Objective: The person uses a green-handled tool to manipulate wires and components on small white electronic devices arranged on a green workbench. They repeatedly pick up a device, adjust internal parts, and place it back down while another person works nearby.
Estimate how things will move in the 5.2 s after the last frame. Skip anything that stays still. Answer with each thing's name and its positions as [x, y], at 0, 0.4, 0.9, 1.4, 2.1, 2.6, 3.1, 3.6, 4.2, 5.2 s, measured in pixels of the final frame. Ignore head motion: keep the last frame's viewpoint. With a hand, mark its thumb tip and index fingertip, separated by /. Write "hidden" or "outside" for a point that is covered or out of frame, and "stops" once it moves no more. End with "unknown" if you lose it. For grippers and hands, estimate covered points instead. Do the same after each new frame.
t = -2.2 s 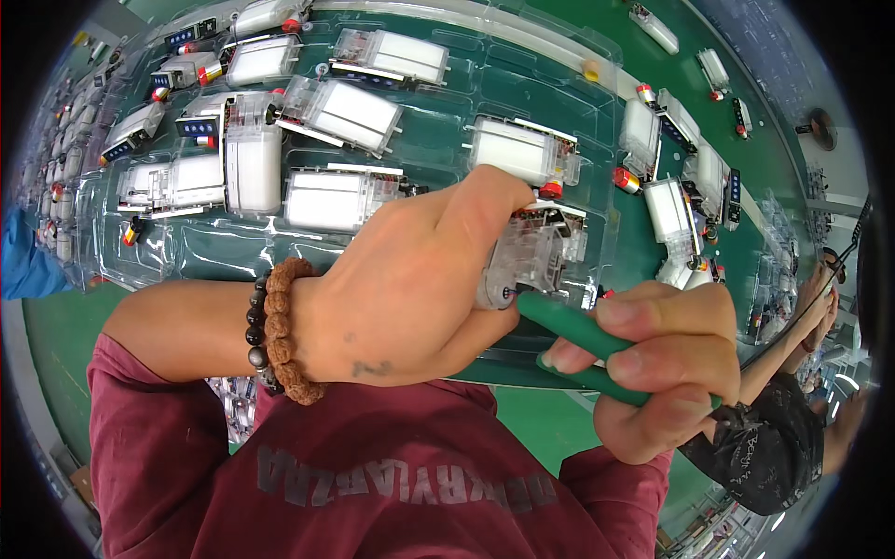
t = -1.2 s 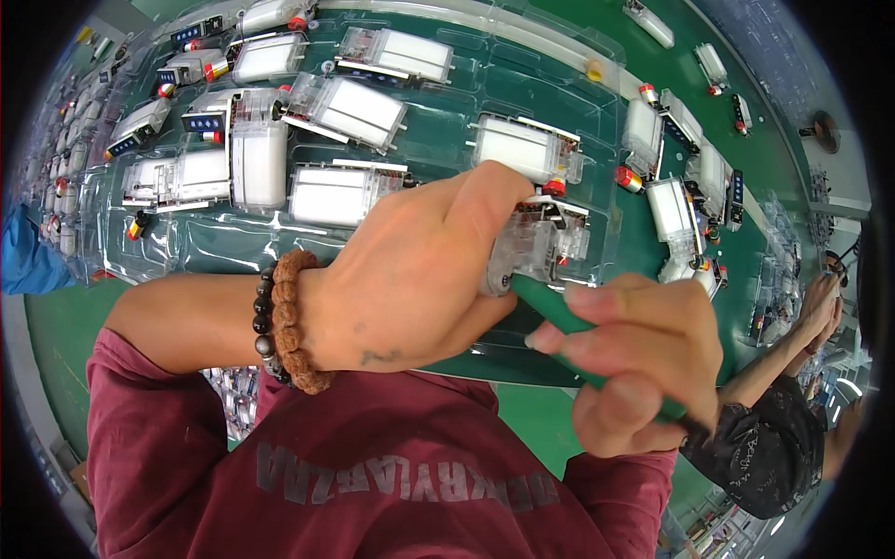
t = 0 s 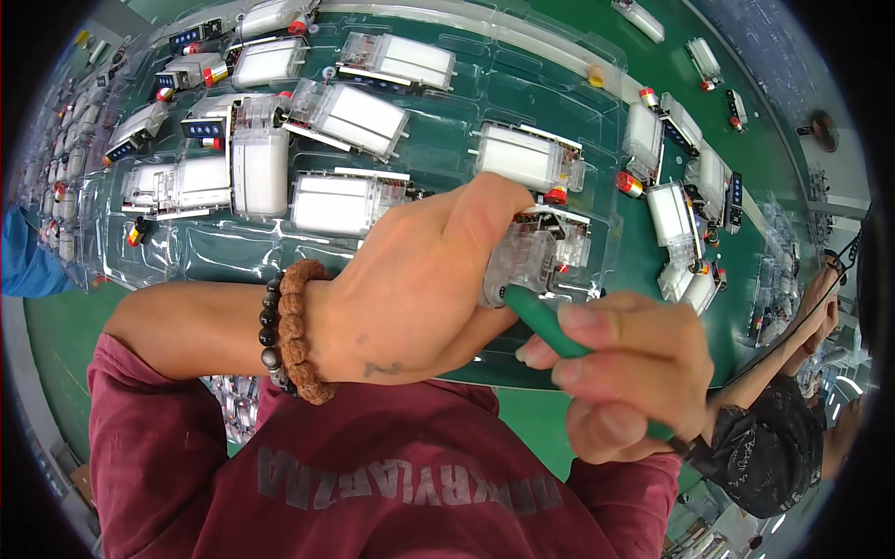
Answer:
green-handled cutting pliers: [594, 369] [626, 366] [639, 371] [636, 365] [629, 376] [613, 377] [592, 396] [625, 375] [612, 371] [644, 365]
white device with clear housing: [519, 261] [524, 258] [522, 258] [526, 262] [507, 274] [504, 288] [506, 291] [507, 284] [513, 276] [510, 263]
left hand: [491, 288]/[534, 200] [502, 295]/[536, 209] [505, 324]/[554, 256] [506, 316]/[553, 216] [484, 308]/[535, 224] [503, 325]/[526, 246] [521, 329]/[530, 251] [522, 327]/[529, 242] [519, 311]/[530, 226] [495, 299]/[530, 224]
right hand: [549, 411]/[569, 359] [671, 419]/[611, 361] [732, 432]/[661, 379] [709, 439]/[653, 362] [696, 450]/[633, 374] [677, 458]/[611, 377] [615, 487]/[576, 387] [691, 446]/[627, 383] [653, 412]/[602, 373] [731, 414]/[658, 361]

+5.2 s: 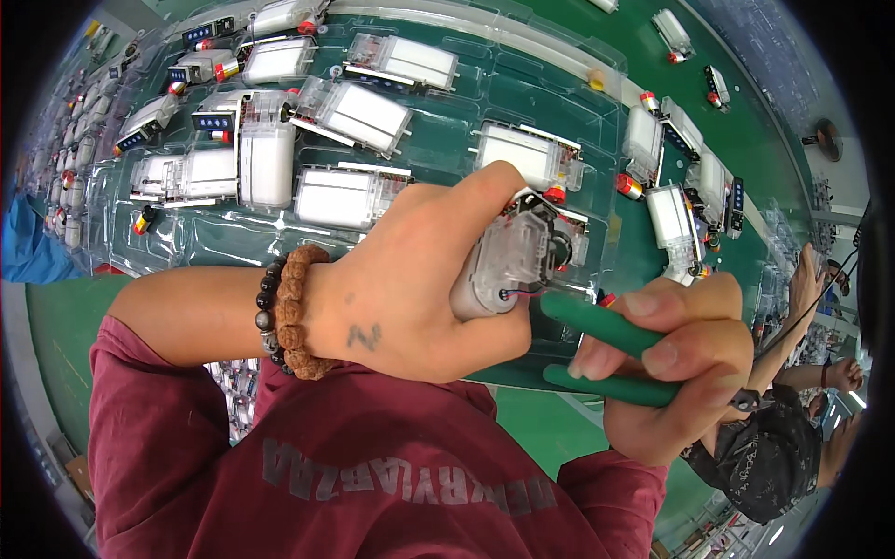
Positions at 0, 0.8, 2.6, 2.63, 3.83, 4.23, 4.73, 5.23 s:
green-handled cutting pliers: [640, 358] [638, 375] [615, 360] [614, 360] [633, 336] [613, 357] [634, 345] [629, 342]
white device with clear housing: [506, 259] [507, 271] [523, 272] [524, 272] [520, 268] [525, 270] [511, 271] [511, 283]
left hand: [492, 294]/[527, 220] [486, 336]/[538, 253] [505, 303]/[517, 224] [504, 303]/[518, 224] [495, 306]/[520, 199] [493, 303]/[512, 220] [497, 303]/[520, 231] [492, 308]/[527, 234]
right hand: [732, 406]/[655, 355] [739, 437]/[663, 383] [682, 420]/[619, 354] [677, 419]/[616, 355] [725, 319]/[641, 317] [668, 431]/[609, 360] [715, 382]/[638, 336] [713, 381]/[635, 336]

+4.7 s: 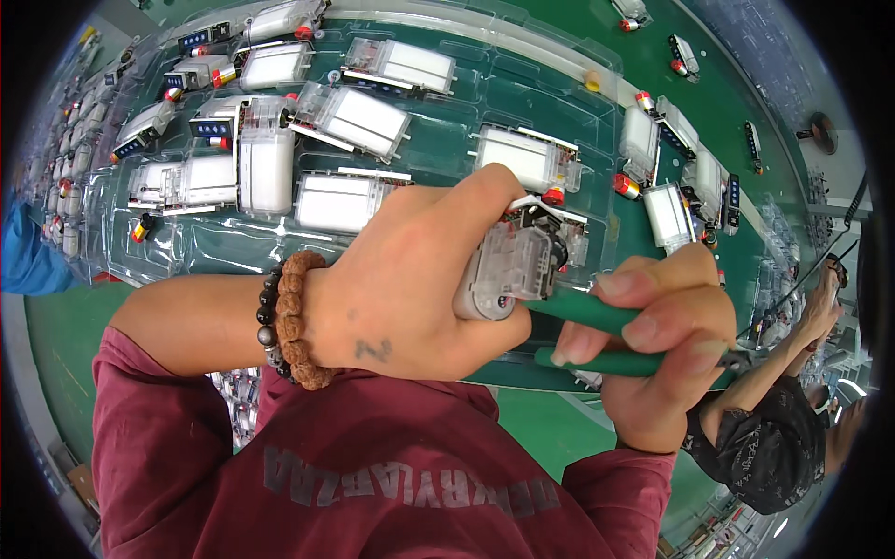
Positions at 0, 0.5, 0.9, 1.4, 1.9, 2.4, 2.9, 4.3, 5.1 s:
green-handled cutting pliers: [632, 337] [627, 334] [632, 318] [609, 362] [582, 376] [596, 350] [600, 353] [686, 264] [710, 266]
white device with clear housing: [508, 268] [504, 277] [501, 256] [512, 265] [508, 263] [503, 255] [506, 265] [553, 215] [336, 9]
left hand: [494, 300]/[515, 228] [489, 305]/[523, 231] [486, 296]/[511, 224] [513, 304]/[516, 213] [500, 287]/[510, 218] [506, 285]/[505, 214] [501, 289]/[508, 226] [525, 342]/[571, 199] [414, 194]/[441, 76]
right hand: [713, 369]/[635, 328] [711, 369]/[632, 328] [725, 335]/[644, 310] [668, 453]/[620, 370] [532, 435]/[554, 361] [636, 382]/[597, 352] [646, 406]/[587, 344] [765, 237]/[708, 235] [776, 243]/[734, 236]

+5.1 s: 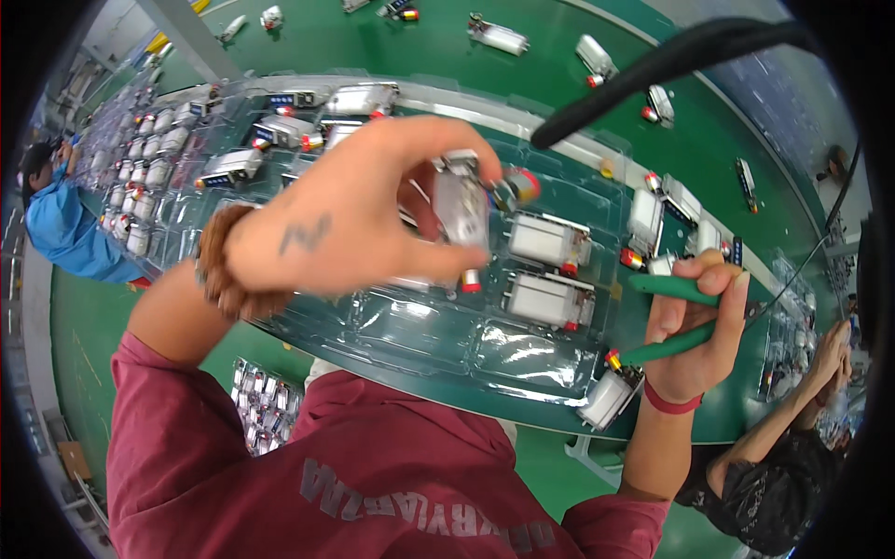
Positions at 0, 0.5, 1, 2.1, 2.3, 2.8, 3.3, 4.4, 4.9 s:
green-handled cutting pliers: [688, 313] [684, 313] [684, 308] [673, 262] [665, 244] [618, 225] [598, 272] [571, 300] [565, 302]
white device with clear housing: [461, 203] hidden hidden [366, 47] stops
white device with clear housing: [499, 36] [499, 36] [498, 40] [557, 264] [559, 232] [478, 203] [493, 230] [500, 219] [502, 216]
left hand: [463, 262]/[485, 177] [434, 50]/[398, 43] [500, 45]/[476, 12] [538, 293]/[674, 192] [539, 290]/[602, 112] [499, 239]/[511, 182] [498, 268]/[509, 194] [484, 254]/[500, 168] [481, 255]/[500, 168]
right hand: [747, 286]/[705, 286] [739, 287]/[697, 289] [735, 281]/[688, 288] [619, 227]/[634, 178] [601, 206]/[623, 152] [546, 193]/[548, 139] [531, 223]/[528, 193] [526, 259]/[509, 220] [521, 263]/[504, 222]

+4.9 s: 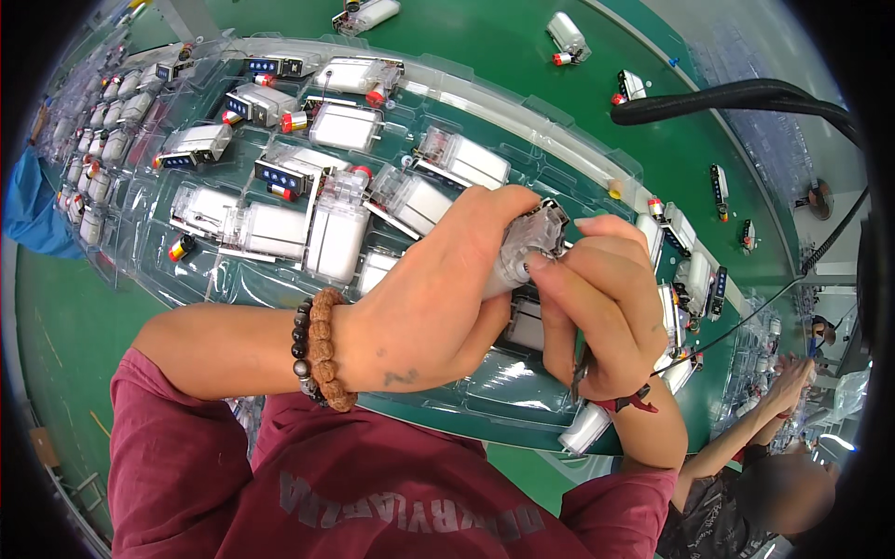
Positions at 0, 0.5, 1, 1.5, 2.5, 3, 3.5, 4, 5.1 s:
green-handled cutting pliers: [583, 356] [576, 355] [566, 349] [569, 347] [560, 341] [545, 353] [691, 335] [657, 355] [608, 358]
white device with clear housing: [524, 247] [526, 247] [523, 242] [518, 237] [516, 234] [515, 237] [516, 244] [522, 274] [510, 263]
left hand: [491, 284]/[536, 196] [489, 282]/[535, 197] [475, 287]/[517, 200] [473, 276]/[506, 189] [467, 281]/[504, 195] [459, 284]/[501, 197] [496, 279]/[532, 184] [498, 308]/[534, 227] [495, 302]/[514, 202]
right hand: [537, 300]/[535, 264] [540, 318]/[532, 263] [535, 303]/[521, 261] [526, 293]/[516, 257] [521, 280]/[520, 260] [515, 290]/[513, 266] [751, 310]/[687, 268] [727, 363]/[667, 319] [614, 405]/[607, 338]

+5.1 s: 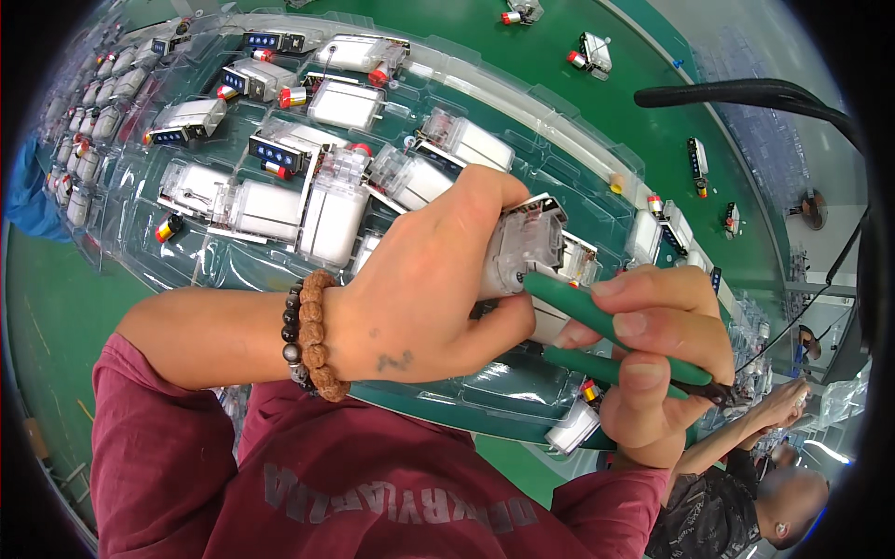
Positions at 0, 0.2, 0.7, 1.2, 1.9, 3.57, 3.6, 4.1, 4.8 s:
green-handled cutting pliers: [622, 347] [619, 346] [600, 346] [631, 348] [594, 356] [619, 326] [619, 326] [620, 361] [591, 377]
white device with clear housing: [520, 250] [519, 245] [515, 251] [515, 245] [520, 256] [518, 266] [516, 266] [516, 271] [514, 281]
left hand: [503, 289]/[527, 188] [503, 289]/[530, 191] [502, 296]/[505, 208] [507, 287]/[521, 191] [493, 292]/[513, 205] [499, 295]/[507, 224] [498, 296]/[506, 226] [500, 298]/[504, 228] [493, 311]/[503, 239]
right hand: [629, 394]/[620, 327] [621, 388]/[612, 328] [579, 352]/[569, 320] [611, 364]/[630, 329] [536, 353]/[548, 323] [612, 315]/[593, 295] [603, 321]/[588, 298] [598, 363]/[603, 332] [540, 371]/[555, 340]

